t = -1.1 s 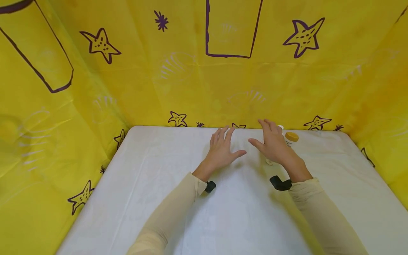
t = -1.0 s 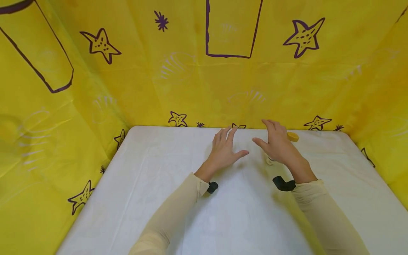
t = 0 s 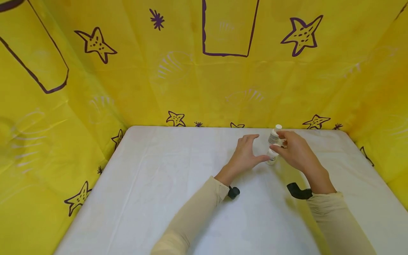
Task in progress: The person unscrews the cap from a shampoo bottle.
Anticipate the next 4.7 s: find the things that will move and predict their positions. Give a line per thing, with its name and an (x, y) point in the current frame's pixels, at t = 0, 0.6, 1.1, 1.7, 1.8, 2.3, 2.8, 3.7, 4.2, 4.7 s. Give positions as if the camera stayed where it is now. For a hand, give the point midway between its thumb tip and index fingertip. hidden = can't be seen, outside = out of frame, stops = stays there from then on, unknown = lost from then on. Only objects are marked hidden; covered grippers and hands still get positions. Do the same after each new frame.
small white bottle: (272, 154) (272, 153) (272, 153) (270, 153) (269, 152) (260, 146) (250, 144) (236, 146) (232, 146) (232, 147)
small white bottle cap: (276, 146) (276, 146) (276, 147) (274, 145) (273, 144) (265, 138) (254, 136) (240, 139) (237, 139) (236, 140)
left hand: (264, 146) (272, 151) (274, 154) (271, 154) (270, 154) (264, 150) (254, 147) (239, 149) (235, 150) (235, 149)
right hand: (273, 140) (273, 147) (273, 149) (271, 148) (271, 148) (261, 141) (250, 138) (235, 142) (231, 143) (230, 143)

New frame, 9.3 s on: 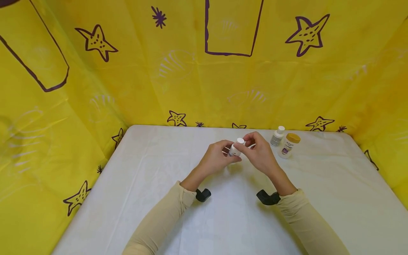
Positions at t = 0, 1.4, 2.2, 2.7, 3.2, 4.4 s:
small white bottle: (235, 149) (235, 153) (217, 145) (205, 137) (193, 136) (189, 140)
small white bottle cap: (240, 141) (241, 143) (235, 138) (222, 133) (210, 136) (203, 144)
left hand: (238, 153) (237, 156) (220, 145) (208, 137) (198, 136) (193, 142)
right hand: (238, 144) (234, 147) (230, 139) (218, 133) (206, 137) (199, 146)

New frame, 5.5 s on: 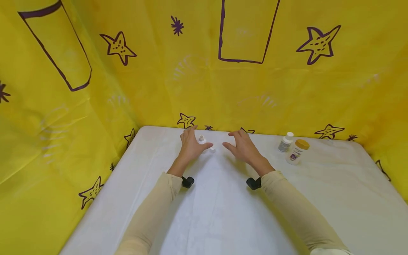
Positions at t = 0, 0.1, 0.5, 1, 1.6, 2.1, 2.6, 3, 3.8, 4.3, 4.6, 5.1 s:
shampoo bottle with yellow cap: (298, 152) (298, 152) (298, 152) (298, 152) (298, 152) (298, 152) (298, 152) (299, 151) (296, 151) (289, 148) (286, 145) (281, 143)
left hand: (201, 134) (203, 133) (214, 131) (234, 133) (257, 138) (275, 143) (288, 146) (293, 149) (296, 150) (289, 147) (288, 145) (283, 150)
right hand: (224, 140) (227, 140) (240, 137) (262, 133) (289, 136) (303, 138) (302, 140) (301, 140) (296, 145) (288, 142) (287, 139) (282, 136)

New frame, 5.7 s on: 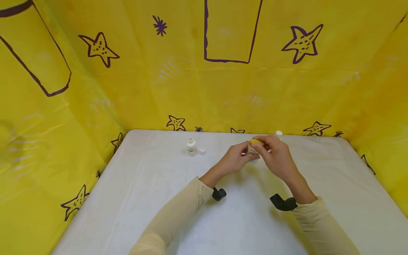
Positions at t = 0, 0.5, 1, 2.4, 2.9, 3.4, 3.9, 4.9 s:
shampoo bottle with yellow cap: (253, 148) (245, 152) (242, 155) (238, 157) stops
left hand: (254, 157) (247, 159) (243, 161) (241, 162) (240, 163) (243, 159) (240, 163) (240, 163)
right hand: (253, 144) (247, 147) (242, 148) stops

